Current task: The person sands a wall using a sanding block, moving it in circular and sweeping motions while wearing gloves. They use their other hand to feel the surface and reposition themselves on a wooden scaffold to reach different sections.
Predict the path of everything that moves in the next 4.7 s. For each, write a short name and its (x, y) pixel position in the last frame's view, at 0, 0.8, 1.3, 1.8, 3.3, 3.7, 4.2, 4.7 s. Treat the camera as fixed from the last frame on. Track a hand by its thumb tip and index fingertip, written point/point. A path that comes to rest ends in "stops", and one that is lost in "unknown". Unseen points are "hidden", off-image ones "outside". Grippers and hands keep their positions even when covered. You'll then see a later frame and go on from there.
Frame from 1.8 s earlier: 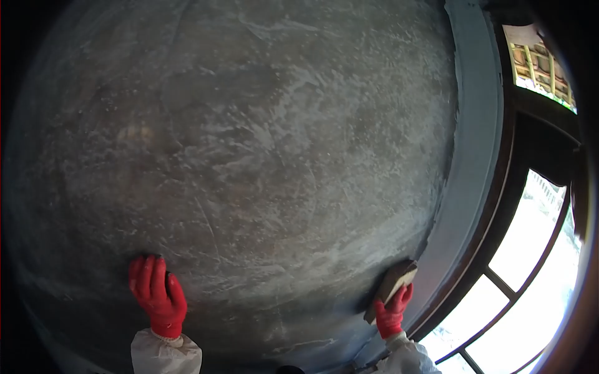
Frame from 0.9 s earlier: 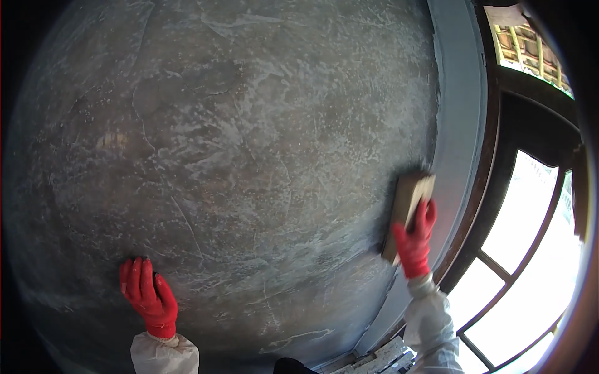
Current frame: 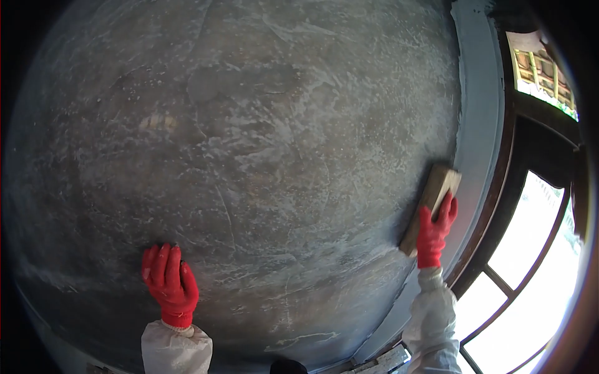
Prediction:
wooden sanding block: (431, 206) (420, 230) (437, 203) (405, 258) (400, 244) (394, 260) (427, 206) (428, 211)
right hand: (420, 208)/(450, 191) (407, 239)/(436, 221) (427, 212)/(452, 194) (387, 279)/(413, 258) (393, 243)/(423, 223) (383, 269)/(411, 250) (413, 213)/(444, 192) (411, 220)/(442, 197)

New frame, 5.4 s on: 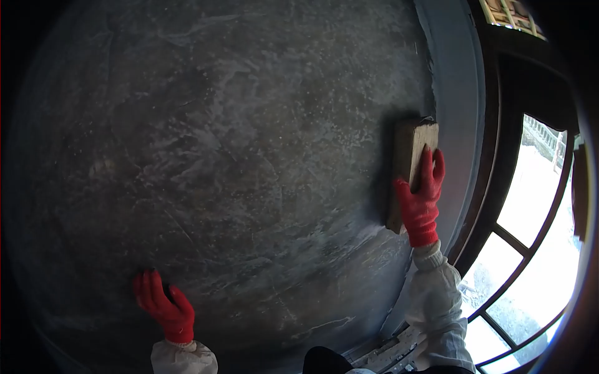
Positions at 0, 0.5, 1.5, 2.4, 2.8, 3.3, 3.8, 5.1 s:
wooden sanding block: (413, 168) (399, 230) (402, 188) (382, 262) (398, 182) (392, 212) (382, 263) (396, 262)
right hand: (394, 184)/(424, 151) (384, 245)/(411, 217) (395, 196)/(420, 170) (373, 270)/(396, 250) (397, 181)/(421, 157) (386, 216)/(413, 191) (373, 274)/(396, 253) (374, 281)/(401, 257)

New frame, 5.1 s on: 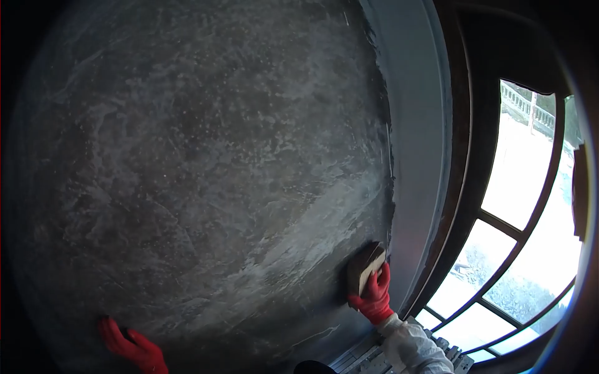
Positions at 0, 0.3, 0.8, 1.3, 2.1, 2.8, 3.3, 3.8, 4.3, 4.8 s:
wooden sanding block: (367, 271) (372, 156) (372, 258) (373, 250) (364, 275) (358, 275) (369, 208) (369, 160) (357, 222) (365, 266)
right hand: (345, 293)/(371, 266) (353, 182)/(387, 133) (354, 282)/(378, 254) (349, 272)/(380, 247) (346, 296)/(369, 272) (346, 298)/(364, 276) (348, 247)/(377, 210) (341, 199)/(377, 145) (339, 261)/(362, 221) (351, 290)/(374, 264)

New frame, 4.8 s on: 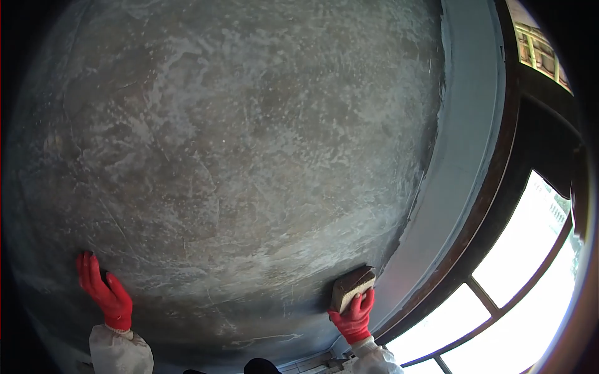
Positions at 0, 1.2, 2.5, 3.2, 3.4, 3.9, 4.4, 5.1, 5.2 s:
wooden sanding block: (353, 289) (398, 216) (411, 187) (400, 216) (362, 288) (407, 197) (387, 202) (367, 242) (371, 225)
right hand: (332, 306)/(363, 290) (370, 231)/(413, 203) (392, 196)/(433, 170) (377, 232)/(417, 208) (342, 300)/(371, 285) (399, 199)/(435, 178) (377, 206)/(419, 181) (352, 248)/(392, 226) (355, 228)/(400, 204)

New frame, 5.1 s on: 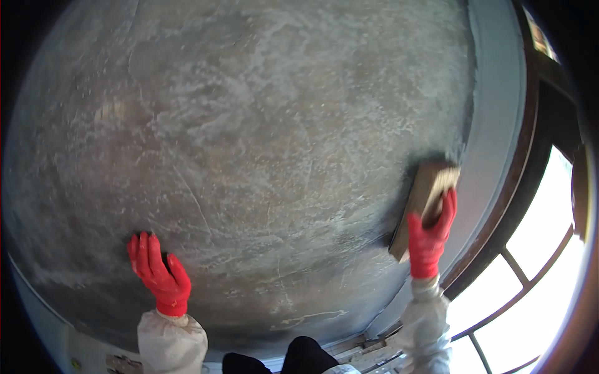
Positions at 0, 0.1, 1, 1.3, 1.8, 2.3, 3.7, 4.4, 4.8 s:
wooden sanding block: (425, 206) (430, 188) (402, 223) (389, 258) (398, 261) (437, 202) (435, 181) (435, 197) (432, 211)
right hand: (411, 212)/(446, 189) (416, 191)/(453, 168) (386, 233)/(419, 209) (371, 272)/(400, 249) (376, 273)/(411, 258) (412, 214)/(451, 191) (416, 192)/(455, 163) (413, 207)/(450, 183) (410, 227)/(445, 202)

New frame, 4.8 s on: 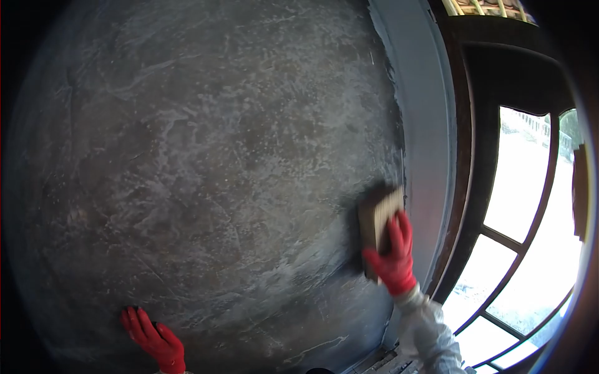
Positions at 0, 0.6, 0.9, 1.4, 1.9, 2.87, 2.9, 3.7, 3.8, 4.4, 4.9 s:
wooden sanding block: (381, 229) (378, 257) (379, 205) (380, 205) (379, 251) (376, 209) (376, 222) (375, 271) (374, 274) (374, 275) (378, 219)
right hand: (365, 249)/(390, 217) (359, 278)/(385, 252) (358, 230)/(387, 193) (361, 229)/(388, 190) (358, 272)/(383, 244) (356, 240)/(382, 202) (356, 249)/(383, 213) (354, 290)/(382, 264) (353, 293)/(379, 267) (355, 292)/(381, 267) (358, 246)/(384, 208)

